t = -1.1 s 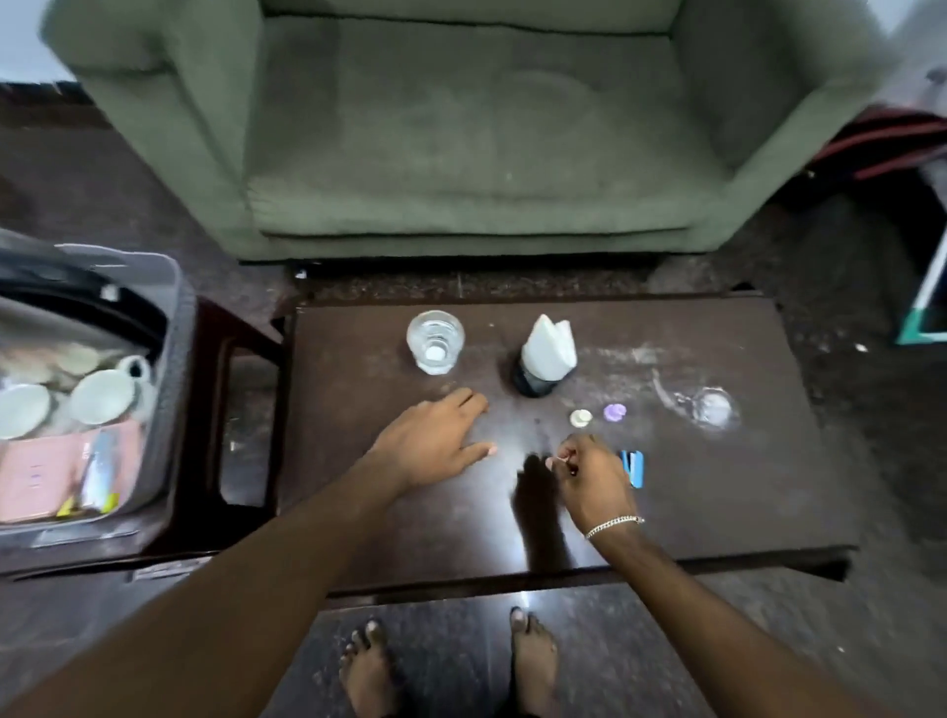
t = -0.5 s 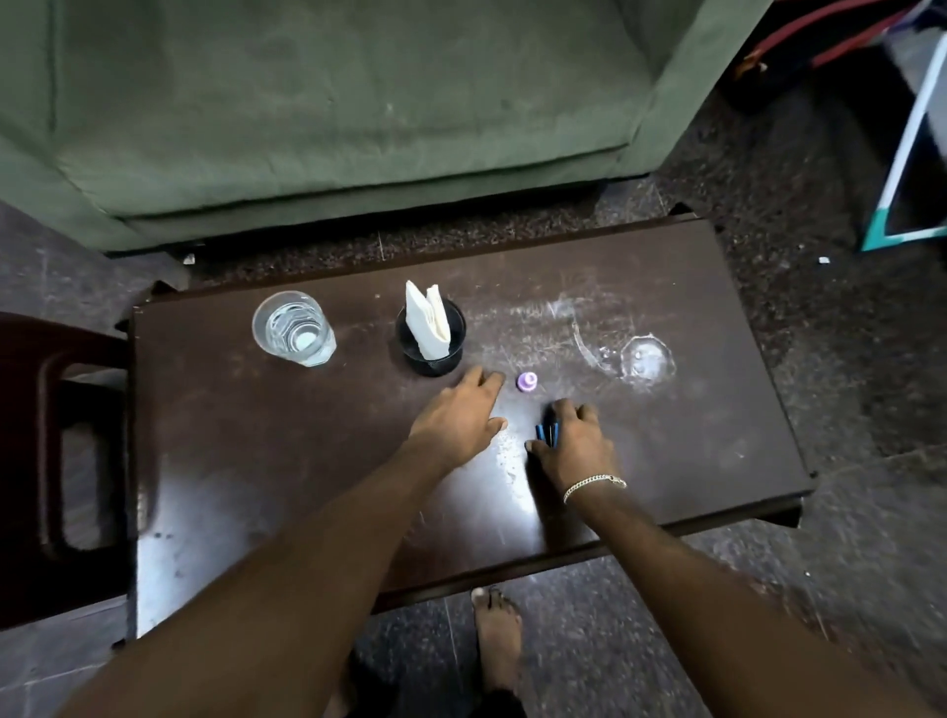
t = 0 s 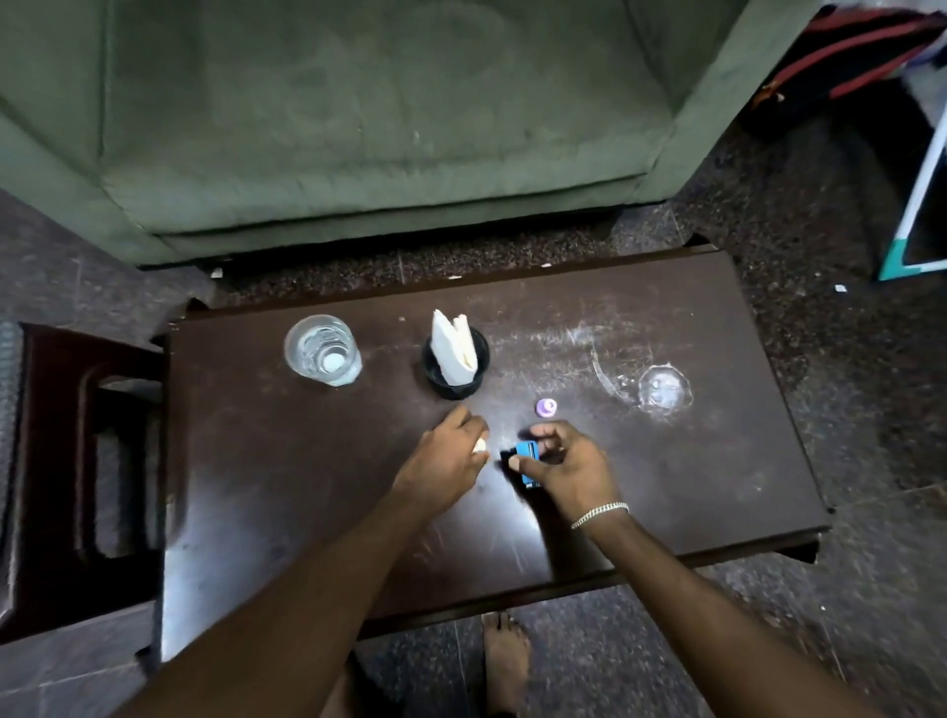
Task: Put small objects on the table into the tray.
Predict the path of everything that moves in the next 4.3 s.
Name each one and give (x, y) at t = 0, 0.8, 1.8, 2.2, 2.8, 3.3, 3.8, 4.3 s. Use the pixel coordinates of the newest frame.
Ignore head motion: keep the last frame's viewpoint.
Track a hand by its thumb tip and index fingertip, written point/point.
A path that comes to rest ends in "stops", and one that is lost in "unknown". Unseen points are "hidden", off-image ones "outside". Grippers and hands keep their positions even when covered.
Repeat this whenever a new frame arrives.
blue clothes pegs: (527, 459) outside outside stops
small round cream object: (479, 446) outside outside outside outside outside outside hidden
small round purple object: (546, 407) (546, 407) (546, 407) (546, 407) (546, 407) (526, 424) (133, 489) outside
left hand: (485, 453)/(484, 435) outside outside outside (419, 477)/(404, 425) (406, 467)/(387, 422) (24, 553)/(4, 505) outside
right hand: (509, 462)/(526, 438) outside outside (275, 532)/(268, 523) (549, 438)/(567, 417) (523, 434)/(516, 429) (106, 517)/(93, 497) outside

